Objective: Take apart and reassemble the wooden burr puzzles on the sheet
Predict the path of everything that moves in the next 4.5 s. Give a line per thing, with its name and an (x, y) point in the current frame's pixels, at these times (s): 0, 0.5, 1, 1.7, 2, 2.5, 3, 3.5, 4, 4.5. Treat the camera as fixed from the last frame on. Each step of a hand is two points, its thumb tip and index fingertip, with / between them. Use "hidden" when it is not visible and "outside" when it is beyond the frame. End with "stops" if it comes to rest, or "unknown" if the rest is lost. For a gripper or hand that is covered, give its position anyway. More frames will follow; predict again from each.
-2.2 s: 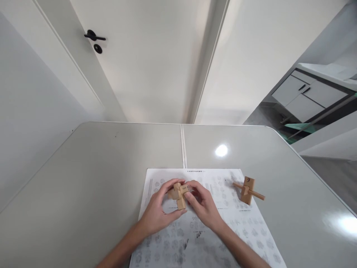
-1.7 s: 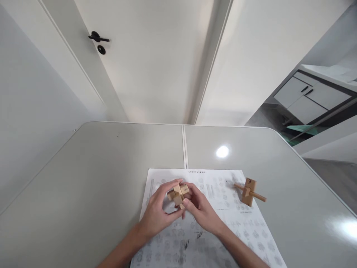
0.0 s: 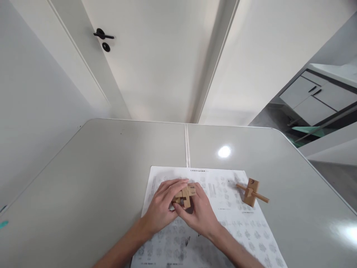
light wooden notched bar: (186, 197) (182, 191) (185, 196) (187, 201) (180, 192) (171, 182) (173, 191) (174, 196) (168, 189) (158, 178)
light wooden notched bar: (191, 191) (188, 186) (190, 190) (193, 184) (193, 181) (190, 204) (189, 197) (185, 197) (178, 188) (166, 173)
light wooden notched bar: (177, 199) (176, 198) (177, 198) (176, 199) (179, 197) (179, 197) (179, 197) (180, 197) (174, 188) (162, 175)
left hand: (183, 199)/(188, 185) (183, 198)/(184, 180) (185, 202)/(186, 183) (184, 204)/(187, 189) (181, 201)/(180, 179) (171, 192)/(173, 173) (169, 200)/(180, 180) (180, 216)/(184, 182) (175, 197)/(178, 178) (167, 181)/(162, 166)
right hand: (176, 203)/(178, 194) (182, 197)/(179, 191) (189, 191)/(190, 198) (193, 185)/(196, 194) (199, 181)/(199, 189) (192, 195)/(200, 203) (189, 190)/(194, 199) (186, 192)/(183, 187) stops

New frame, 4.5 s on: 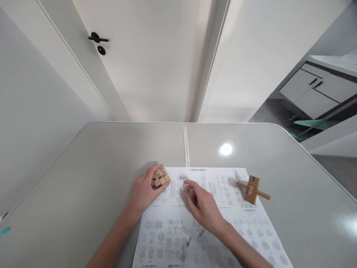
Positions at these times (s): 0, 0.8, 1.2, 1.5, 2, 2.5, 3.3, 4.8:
brown wooden notched plate with logo: (252, 190) (252, 190) (252, 190) (251, 189) (205, 189) (181, 197) (181, 197) (176, 192)
brown wooden notched plate: (250, 189) (250, 189) (250, 189) (249, 187) (204, 185) (179, 190) (180, 192) (188, 191)
brown wooden slotted plate: (257, 192) (257, 192) (257, 192) (256, 192) (209, 188) (182, 194) (184, 198) (177, 195)
left hand: (166, 182)/(161, 167) (166, 182)/(156, 165) (168, 184)/(167, 176) (174, 191)/(178, 187) (185, 203)/(183, 185) (185, 211)/(179, 179) (184, 211)/(179, 179) (181, 205)/(172, 175)
right hand: (187, 194)/(183, 186) (202, 199)/(197, 191) (275, 196)/(274, 192) (258, 198)/(257, 194) (214, 191)/(211, 193) (190, 194)/(187, 195) (192, 201)/(190, 201) (187, 203)/(186, 182)

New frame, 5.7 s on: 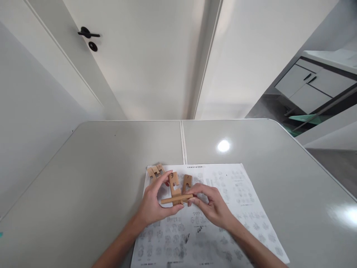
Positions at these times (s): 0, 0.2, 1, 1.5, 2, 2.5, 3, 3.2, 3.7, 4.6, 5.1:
brown wooden notched plate with logo: (175, 188) (174, 186) (177, 193) (178, 195) (172, 190) (173, 191) (177, 192) (177, 193) (178, 188) (171, 188) (168, 186)
brown wooden notched plate: (187, 185) (187, 185) (187, 185) (187, 185) (187, 185) (187, 185) (187, 185) (187, 185) (186, 189) (176, 190) (172, 190)
brown wooden slotted plate: (176, 199) (176, 200) (184, 204) (186, 206) (199, 193) (198, 194) (197, 195) (196, 194) (195, 193) (184, 193) (176, 194)
left hand: (179, 203)/(173, 172) (178, 201)/(172, 170) (172, 193)/(181, 190) (174, 193)/(181, 191) (174, 188)/(167, 199) (175, 189)/(165, 203) (180, 199)/(175, 189) (183, 211)/(177, 187) (181, 202)/(176, 189) (183, 207)/(180, 185) (172, 198)/(178, 177)
right hand: (190, 200)/(185, 198) (190, 200)/(185, 199) (190, 200)/(187, 198) (190, 202)/(186, 201) (201, 179)/(200, 189) (194, 182)/(196, 187) (195, 180)/(196, 179) (196, 180)/(196, 178) (195, 180)/(189, 175) (192, 186)/(184, 177) (190, 189)/(182, 181)

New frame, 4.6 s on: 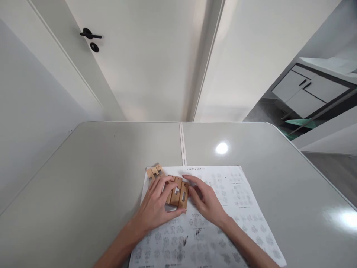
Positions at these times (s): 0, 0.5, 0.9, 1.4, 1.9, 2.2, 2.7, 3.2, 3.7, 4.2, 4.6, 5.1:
light wooden notched bar: (150, 173) (150, 173) (150, 173) (150, 173) (150, 173) (150, 173) (150, 173) (151, 175) (153, 177) (155, 174) (192, 190) (209, 181)
light wooden notched bar: (159, 168) (159, 168) (159, 168) (159, 168) (159, 168) (159, 168) (159, 168) (159, 168) (161, 170) (164, 168) (203, 185) (217, 184)
light wooden notched bar: (155, 170) (155, 170) (155, 170) (155, 170) (155, 170) (155, 170) (155, 170) (155, 170) (157, 173) (158, 171) (195, 186) (211, 183)
brown wooden notched plate with logo: (171, 190) (167, 187) (164, 184) stops
brown wooden notched plate: (176, 191) (171, 192) (169, 189) stops
brown wooden slotted plate: (184, 195) (175, 196) (173, 196) (176, 194) stops
left hand: (183, 209)/(179, 187) (172, 200)/(178, 179) (171, 191)/(170, 175) (148, 169)/(146, 166) (149, 169)/(147, 166) (149, 169)/(147, 166) (149, 169)/(147, 166) (153, 171)/(149, 165) (163, 175)/(154, 164) (162, 171)/(153, 160) (190, 193)/(184, 170) (198, 194)/(193, 169)
right hand: (192, 188)/(184, 178) (189, 191)/(182, 183) (194, 185)/(188, 185) (195, 184)/(189, 189) (195, 184)/(190, 189) (194, 186)/(189, 190) (194, 186)/(189, 190) (194, 186)/(189, 190) (194, 186)/(189, 190) (194, 186)/(189, 190) (200, 177)/(187, 175) (202, 174)/(191, 171)

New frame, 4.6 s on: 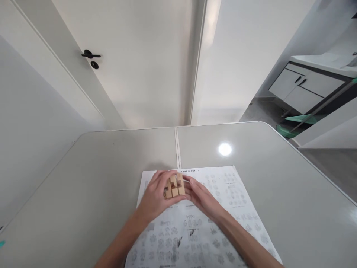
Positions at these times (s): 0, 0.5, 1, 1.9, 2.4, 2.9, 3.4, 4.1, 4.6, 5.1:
light wooden notched bar: (168, 189) (183, 183) (176, 184) (178, 187) (179, 186) (177, 184) (175, 183) (179, 188) (167, 186) (183, 195)
light wooden notched bar: (181, 185) (194, 184) (196, 184) (196, 180) (197, 180) (197, 182) (190, 185) (189, 189) stops
light wooden notched bar: (174, 186) (189, 182) (190, 181) (190, 182) (191, 183) (191, 184) (185, 185) (183, 191) (184, 188) (191, 194)
left hand: (182, 195)/(176, 173) (190, 195)/(185, 172) (185, 194)/(176, 173) (188, 200)/(179, 176) (187, 198)/(178, 173) (185, 194)/(177, 173) (182, 192)/(177, 173) (187, 200)/(182, 177) (162, 176)/(170, 183) (182, 189)/(177, 206)
right hand: (190, 179)/(178, 178) (192, 176)/(183, 174) (197, 170)/(189, 170) (199, 171)/(191, 175) (200, 170)/(191, 181) (201, 173)/(192, 182) (194, 180)/(185, 182) (186, 197)/(186, 191) (186, 193)/(185, 189) (182, 203)/(185, 193)

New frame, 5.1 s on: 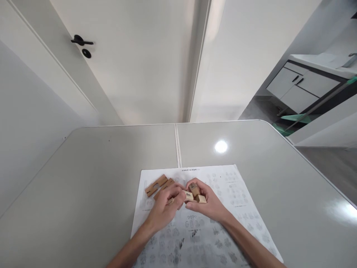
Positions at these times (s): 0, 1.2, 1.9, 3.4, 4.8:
light wooden notched bar: (185, 196) (170, 192) (176, 197) (180, 196) (184, 188)
light wooden notched bar: (195, 191) (200, 194) (199, 197) (201, 191) (204, 185)
light wooden notched bar: (201, 199) (174, 174) (181, 180) (188, 179) (186, 185)
left hand: (185, 190)/(179, 207) (165, 175)/(177, 185) (169, 179)/(176, 181) (180, 185)/(185, 209) (188, 192)/(184, 179)
right hand: (185, 205)/(188, 193) (187, 199)/(189, 196) (182, 203)/(182, 196) (188, 194)/(186, 188) (194, 182)/(187, 181)

